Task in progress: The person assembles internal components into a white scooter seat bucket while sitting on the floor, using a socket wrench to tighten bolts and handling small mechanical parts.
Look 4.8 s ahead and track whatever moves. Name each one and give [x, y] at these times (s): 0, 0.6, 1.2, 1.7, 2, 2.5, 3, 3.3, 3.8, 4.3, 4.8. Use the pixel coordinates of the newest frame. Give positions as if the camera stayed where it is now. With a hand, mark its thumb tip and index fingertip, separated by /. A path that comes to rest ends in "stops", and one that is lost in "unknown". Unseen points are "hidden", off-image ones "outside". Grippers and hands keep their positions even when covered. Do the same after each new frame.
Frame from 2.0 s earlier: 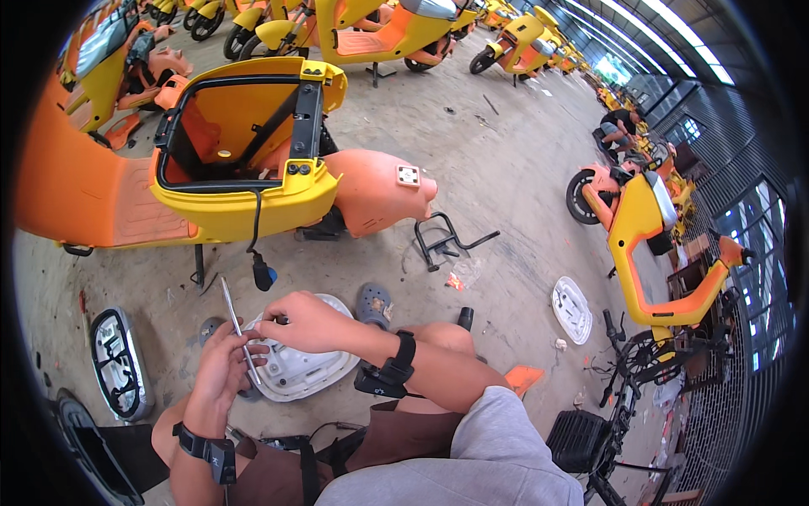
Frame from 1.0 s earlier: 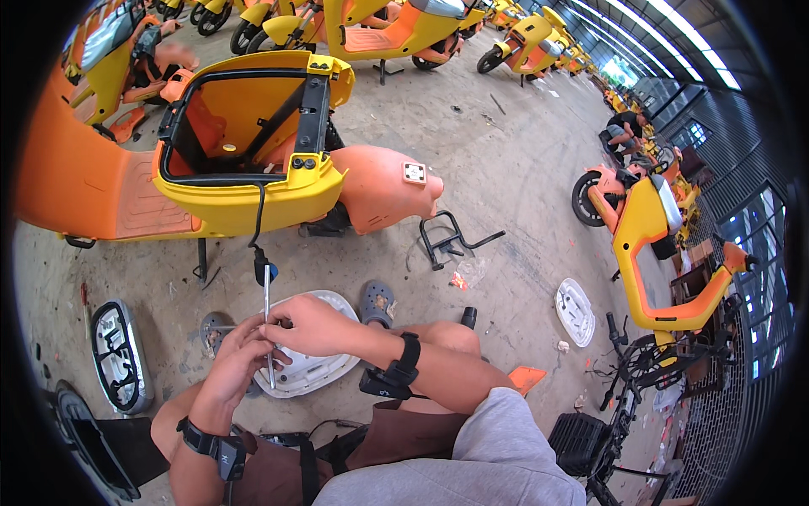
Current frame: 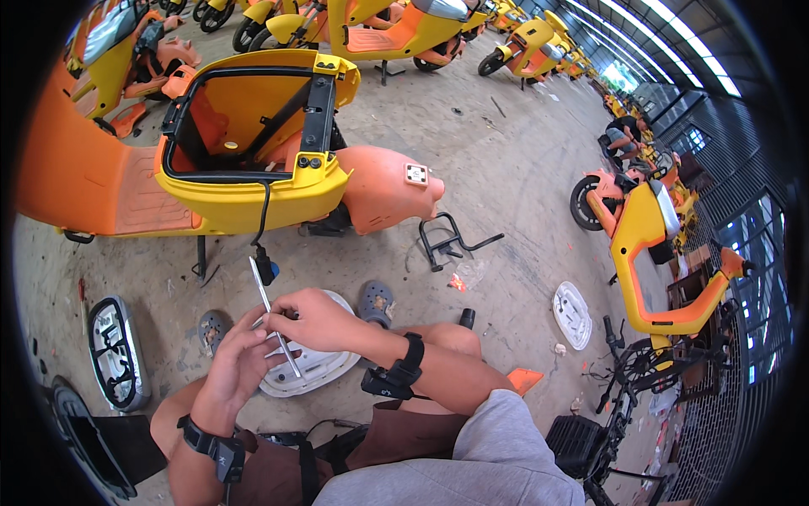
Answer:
T-handle socket wrench: [271, 316] [263, 319] [281, 322] [263, 305] [254, 297] [289, 335] [279, 330] [304, 317] [298, 332] [303, 338] [298, 342]
small metal socket: hidden hidden hidden [267, 320] [270, 349] hidden hidden hidden hidden [231, 351] [229, 345]
left hand: [259, 330]/[277, 307] [253, 325]/[273, 307] [257, 306]/[285, 309] [256, 315]/[263, 328] [259, 313]/[263, 332] [279, 348]/[294, 328] [266, 348]/[268, 320] [242, 333]/[245, 310] [228, 320]/[236, 308] [226, 315]/[238, 307] [224, 314]/[240, 308]
right hand: [271, 320]/[275, 323] [268, 310]/[271, 313] [293, 269]/[283, 289] [263, 281]/[253, 318] [266, 294]/[255, 332] [272, 322]/[289, 323] [270, 311]/[276, 325] [306, 309]/[317, 324] [307, 338]/[322, 340] [306, 342]/[320, 345] [305, 346]/[319, 353]

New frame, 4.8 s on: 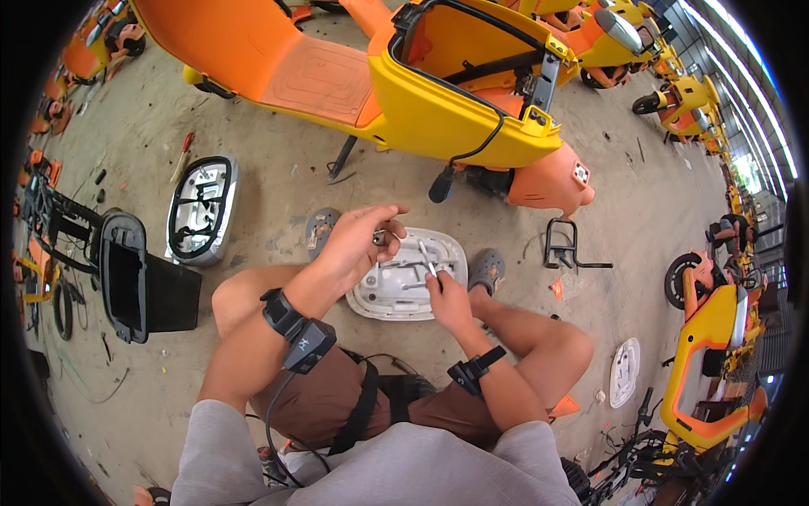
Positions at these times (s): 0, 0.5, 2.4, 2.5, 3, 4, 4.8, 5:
T-handle socket wrench: [422, 268] [423, 268] [435, 269] stops
small metal socket: [379, 237] [379, 242] [364, 265] stops
left hand: [394, 205]/[407, 208] [397, 212]/[396, 222] [376, 265]/[370, 263] stops
right hand: [429, 274]/[435, 286] [425, 270]/[427, 275] [444, 256]/[443, 268] [446, 257]/[444, 269] [450, 257]/[448, 271] [446, 255]/[444, 270] stops

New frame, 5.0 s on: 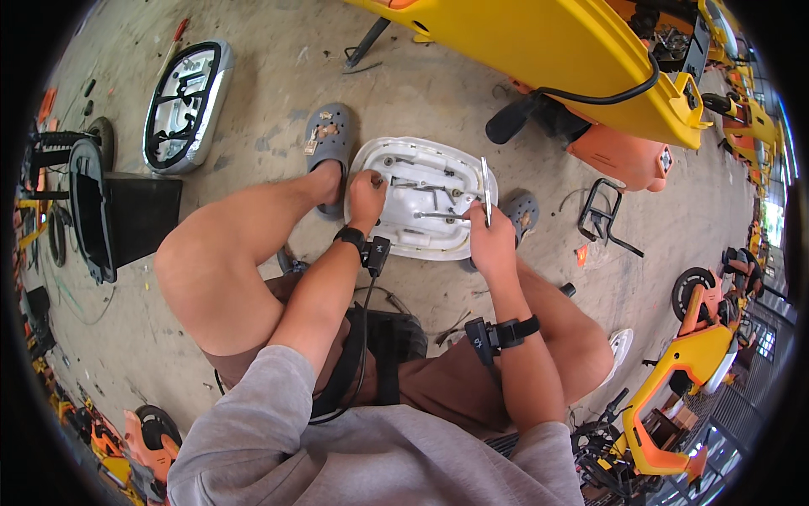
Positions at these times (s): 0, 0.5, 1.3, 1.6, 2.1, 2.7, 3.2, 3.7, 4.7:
left hand: [385, 182]/[381, 177] [383, 189]/[379, 175] [387, 185]/[377, 177] [385, 189]/[374, 179] [387, 192]/[372, 183] [392, 185]/[378, 194] [389, 184]/[375, 183] [388, 186]/[380, 178] [384, 183]/[382, 180]
right hand: [476, 203]/[470, 217] [473, 204]/[469, 216] [470, 204]/[465, 215] [458, 201]/[454, 214] [455, 200]/[455, 208] [451, 199]/[456, 212] [453, 199]/[459, 210] [461, 202]/[467, 213] [465, 198]/[469, 206]

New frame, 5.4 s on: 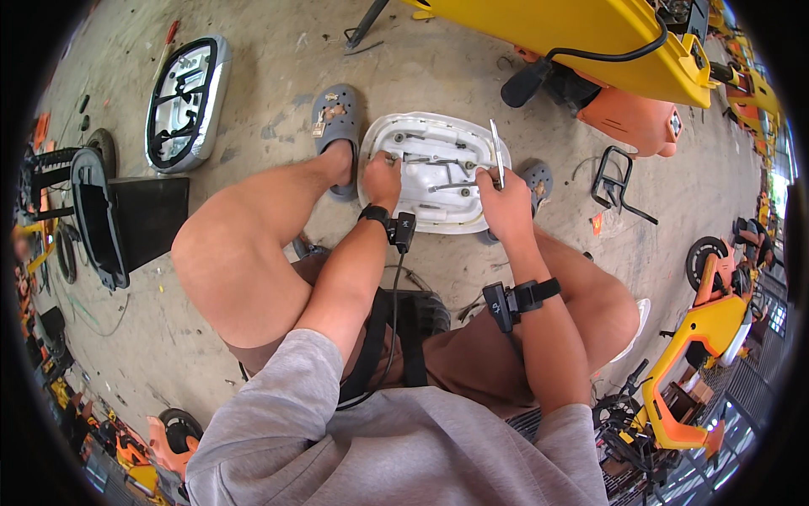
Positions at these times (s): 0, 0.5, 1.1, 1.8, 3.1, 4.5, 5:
T-handle socket wrench: [471, 185] [470, 185] [469, 183] [456, 157] [463, 151] [581, 153] [572, 169]
left hand: [398, 159]/[391, 158] [397, 160]/[393, 158] [397, 159]/[389, 159] [387, 157]/[382, 153] [420, 99]/[427, 102] [352, 106]/[365, 87] [348, 98]/[363, 82]
right hand: [481, 172]/[486, 181] [478, 171]/[484, 179] [478, 170]/[482, 178] [458, 177]/[468, 186] [446, 177]/[456, 163] [684, 243]/[657, 246] [690, 254]/[661, 256]

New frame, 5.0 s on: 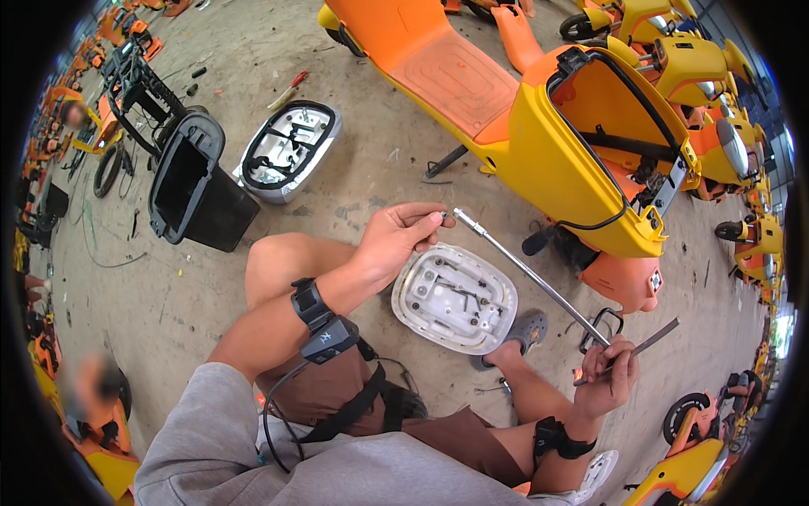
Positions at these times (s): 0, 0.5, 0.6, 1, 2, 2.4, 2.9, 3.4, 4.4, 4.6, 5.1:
T-handle socket wrench: [552, 295] [547, 296] [546, 297] [544, 296] [545, 301] [541, 297] [534, 289] [533, 316] [531, 327] [533, 326] [563, 313]
small metal socket: hidden hidden hidden hidden hidden [417, 250] [415, 244] [430, 259] [445, 283] [450, 280] hidden
left hand: [437, 217]/[446, 211] [438, 216]/[446, 212] [437, 215]/[444, 213] [439, 219]/[446, 215] [438, 225]/[447, 223] [438, 229]/[444, 222] [431, 222]/[442, 217] [442, 232]/[456, 246] [445, 277]/[456, 274] [448, 277]/[455, 273] [450, 277]/[456, 261]
right hand: [630, 352]/[608, 356] [627, 354]/[603, 359] [627, 355]/[603, 360] [625, 357]/[601, 361] [619, 362]/[596, 368] [616, 345]/[594, 353] [601, 324]/[588, 326] [615, 363]/[591, 361] [595, 352]/[577, 353] [597, 352]/[580, 354] [615, 351]/[597, 350]

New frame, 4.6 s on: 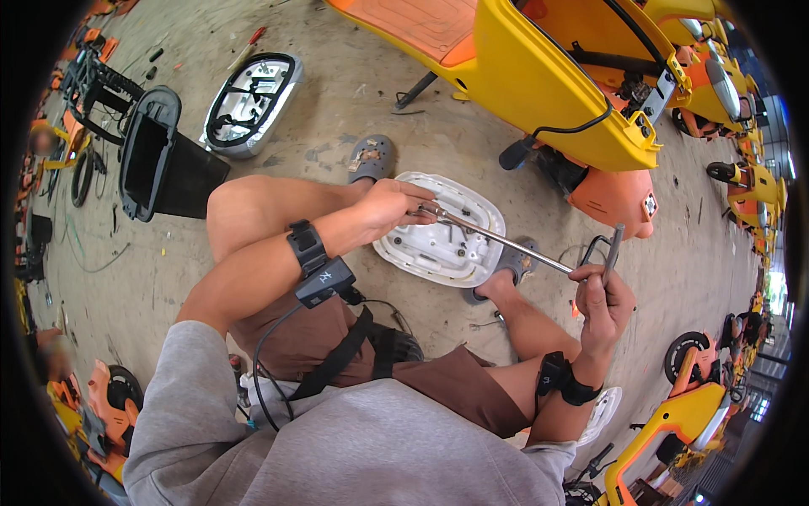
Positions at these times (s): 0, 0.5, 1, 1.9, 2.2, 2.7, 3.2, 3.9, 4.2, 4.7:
T-handle socket wrench: [521, 248] [552, 232] [545, 233] [553, 238] [557, 245] [547, 247] stops
small metal socket: [426, 206] hidden hidden hidden hidden [417, 244] [420, 245] stops
left hand: [424, 203]/[432, 199] [424, 201]/[430, 184] [427, 197]/[431, 184] [430, 200]/[430, 202] [439, 214]/[439, 220] [425, 247]/[425, 243] stops
right hand: [595, 274]/[575, 277] [615, 274]/[594, 273] [608, 273]/[589, 275] [594, 268]/[581, 271] [584, 265]/[575, 270] [570, 271]/[568, 276] [561, 267]/[558, 261] stops

